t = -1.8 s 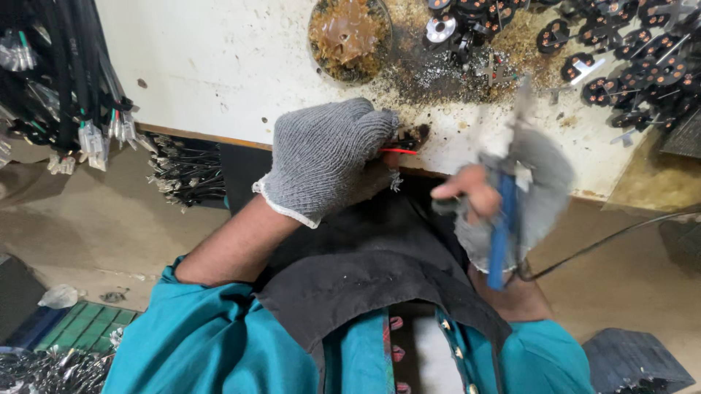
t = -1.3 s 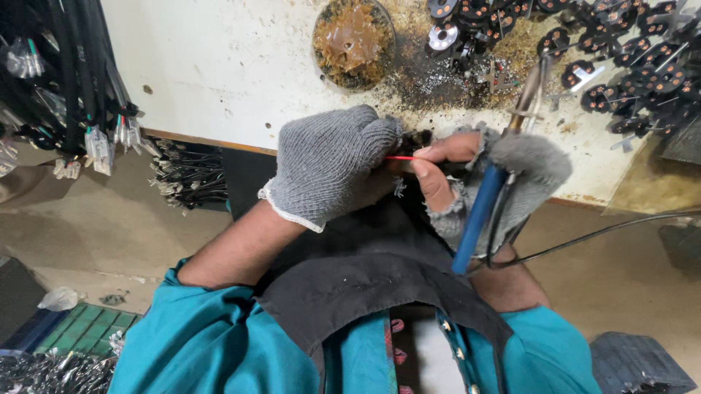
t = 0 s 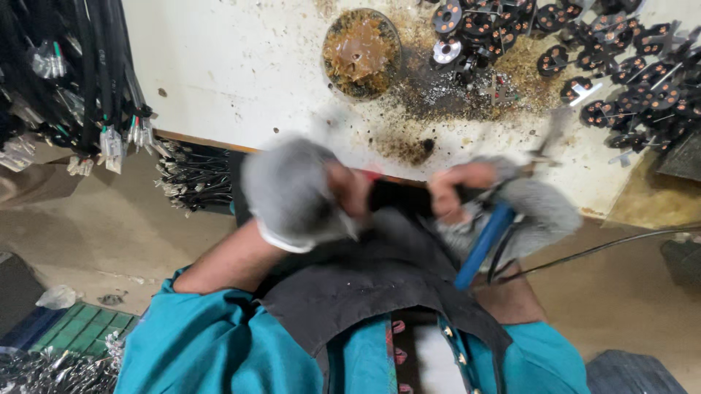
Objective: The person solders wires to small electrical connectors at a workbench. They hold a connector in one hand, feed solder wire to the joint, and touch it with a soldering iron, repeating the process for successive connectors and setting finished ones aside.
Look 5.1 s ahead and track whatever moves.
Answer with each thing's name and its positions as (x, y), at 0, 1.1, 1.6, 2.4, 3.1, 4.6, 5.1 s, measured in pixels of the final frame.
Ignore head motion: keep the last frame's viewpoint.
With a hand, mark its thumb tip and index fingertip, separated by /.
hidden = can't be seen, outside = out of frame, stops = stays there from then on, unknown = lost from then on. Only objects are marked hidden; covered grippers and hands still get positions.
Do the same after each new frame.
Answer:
blue-handled soldering iron: (509, 202) (505, 182) (468, 189) (452, 168) (442, 220) (441, 221) (430, 222)
black cable with colored wires: (345, 181) (285, 154) (386, 205) (388, 147) stops
round black connector: (326, 126) (287, 57) (412, 174) (401, 144) stops
left hand: (383, 188)/(360, 189) (333, 143)/(314, 144) (381, 229)/(380, 208) (386, 167)/(379, 146) (386, 162)/(384, 145) (390, 159)/(389, 138) (389, 165)/(388, 143)
right hand: (425, 187)/(441, 185) (435, 160)/(446, 155) (413, 170)/(419, 159) (413, 163)/(417, 141) (413, 216)/(423, 194) (423, 213)/(426, 200) (410, 216)/(419, 219)

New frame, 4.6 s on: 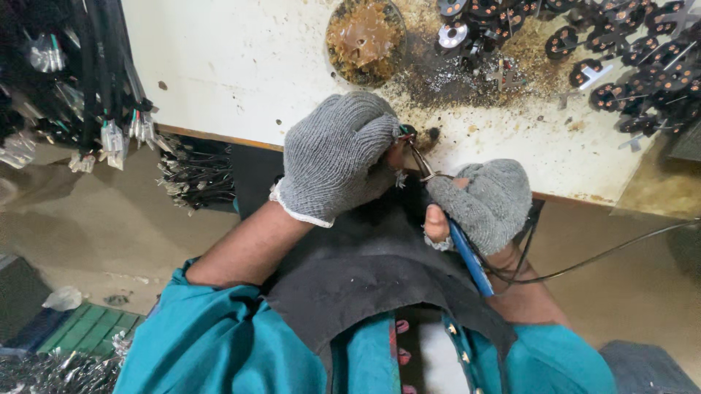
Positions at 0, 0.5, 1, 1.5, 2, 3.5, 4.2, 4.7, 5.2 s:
blue-handled soldering iron: (447, 212) (436, 214) (436, 211) (456, 215) (637, 92) (474, 178) (508, 172) (516, 172) (465, 181)
black cable with colored wires: (396, 137) (397, 139) (398, 137) (396, 137) (400, 134) (400, 136) (403, 139) (369, 167) hidden
round black connector: (407, 132) (407, 134) (408, 134) (407, 132) (410, 132) (410, 134) (415, 137) (438, 153) hidden
round black connector: (561, 43) (561, 43) (561, 43) (561, 43) (568, 45) (452, 131) (444, 130) (439, 134) (439, 134)
left hand: (395, 150)/(394, 127) (394, 156)/(393, 133) (396, 148)/(396, 131) (396, 145)/(394, 128) (393, 156)/(391, 138) (394, 150)/(394, 132) (400, 149)/(393, 138) (347, 185)/(351, 140) (506, 119)/(524, 60)
right hand: (429, 205)/(431, 191) (415, 208)/(424, 211) (421, 197)/(436, 221) (434, 198)/(440, 189) (576, 76)/(644, 47) (446, 143)/(451, 147) (442, 151)/(457, 133) (430, 162)/(466, 131) (448, 135)/(454, 128)

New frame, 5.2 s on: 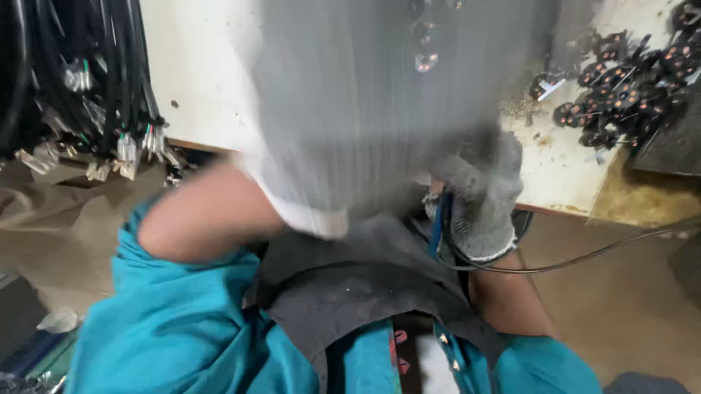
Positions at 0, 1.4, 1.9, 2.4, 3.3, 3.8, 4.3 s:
blue-handled soldering iron: (447, 192) (504, 207) (478, 210) (477, 211) (487, 193) (477, 198) (487, 180)
black cable with colored wires: hidden (387, 204) (389, 215) (382, 206) (379, 199) (379, 196) (265, 124)
left hand: (461, 127)/(471, 79) (351, 220)/(356, 202) (390, 229)/(397, 173) (381, 210)/(377, 207) (387, 216)/(386, 192) (383, 207)/(382, 187) (303, 112)/(284, 122)
right hand: (430, 150)/(435, 143) (405, 214)/(415, 178) (397, 229)/(405, 197) (406, 224)/(414, 196) (400, 209)/(410, 194) (404, 206)/(413, 196) (430, 167)/(437, 169)

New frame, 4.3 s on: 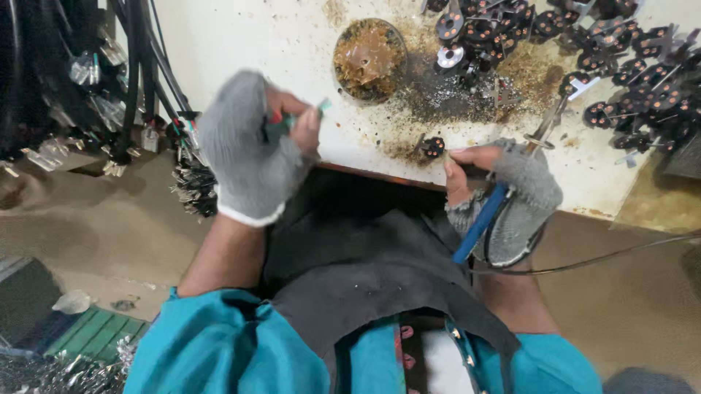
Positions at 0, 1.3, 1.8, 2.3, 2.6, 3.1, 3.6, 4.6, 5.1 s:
blue-handled soldering iron: (508, 181) (472, 184) (458, 181) (494, 200) (471, 221) (467, 231) stops
round black connector: (433, 147) (422, 158) stops
black cable with colored wires: (279, 120) (362, 180) (384, 176) (395, 172) stops
left hand: (319, 108)/(299, 118) (390, 180)/(376, 178) (401, 180)/(398, 172) (399, 184)/(406, 167) (396, 183)/(404, 165) (401, 189)/(398, 170) (405, 186)/(396, 169) (396, 187)/(404, 163) (397, 188)/(407, 160)
right hand: (448, 166)/(456, 168) (417, 175)/(440, 169) (424, 174)/(432, 158) (446, 230)/(470, 184) (435, 228)/(455, 196) (443, 220)/(447, 207) (441, 220)/(444, 207) stops

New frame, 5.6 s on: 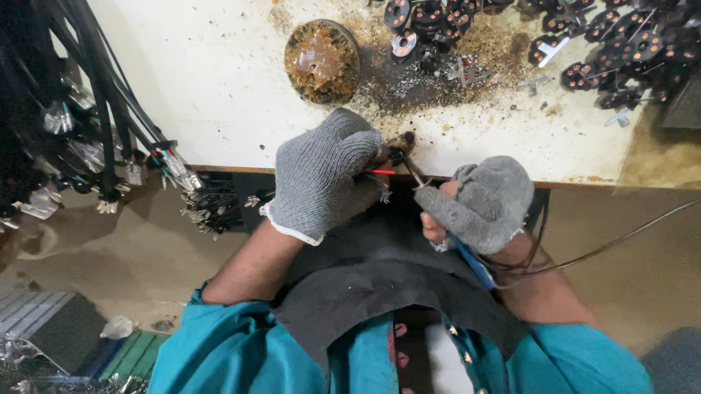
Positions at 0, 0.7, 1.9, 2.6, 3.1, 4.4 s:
blue-handled soldering iron: (445, 219) (441, 218) (447, 220) (465, 217) (469, 212) (480, 197)
black cable with colored wires: (372, 171) (376, 171) (379, 172) (379, 169) (380, 169) (373, 190)
left hand: (381, 184)/(376, 158) (381, 186)/(376, 156) (386, 181)/(381, 149) (388, 181)/(379, 148) (387, 180)/(380, 148) (388, 204)/(385, 166)
right hand: (420, 202)/(431, 219) (418, 201)/(432, 223) (430, 203)/(444, 222) (445, 199)/(449, 191) (438, 195)/(449, 184) (404, 184)/(405, 182)

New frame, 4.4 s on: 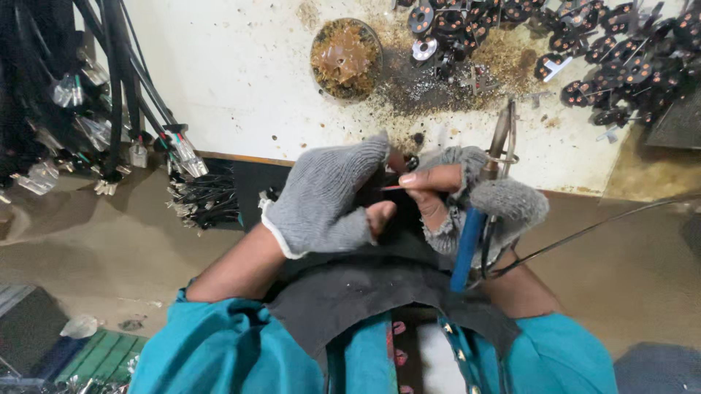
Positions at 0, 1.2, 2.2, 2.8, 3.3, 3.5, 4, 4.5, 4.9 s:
blue-handled soldering iron: (482, 199) (488, 179) (490, 171) (489, 170) (495, 199) (464, 187) (448, 173) (444, 171) (443, 204)
round black connector: (407, 161) (392, 133) (269, 30) (261, 33) (423, 175) (410, 178) (391, 149) stops
black cable with colored wires: (381, 187) (391, 182) (264, 93) (261, 98) (386, 204) (389, 205) (378, 159) (381, 153) (382, 148)
left hand: (396, 200)/(395, 165) (397, 196)/(386, 181) (299, 78)/(285, 88) (290, 78)/(278, 91) (408, 224)/(393, 219) (392, 224)/(384, 205) (375, 176)/(368, 152) (382, 168)/(376, 148) (384, 164)/(377, 151)
right hand: (411, 184)/(411, 181) (424, 188)/(451, 166) (431, 158)/(463, 148) (426, 152)/(446, 151) (414, 182)/(431, 161) (416, 178)/(418, 166) (404, 171)/(420, 165) (401, 162)/(406, 149) (412, 228)/(430, 178)

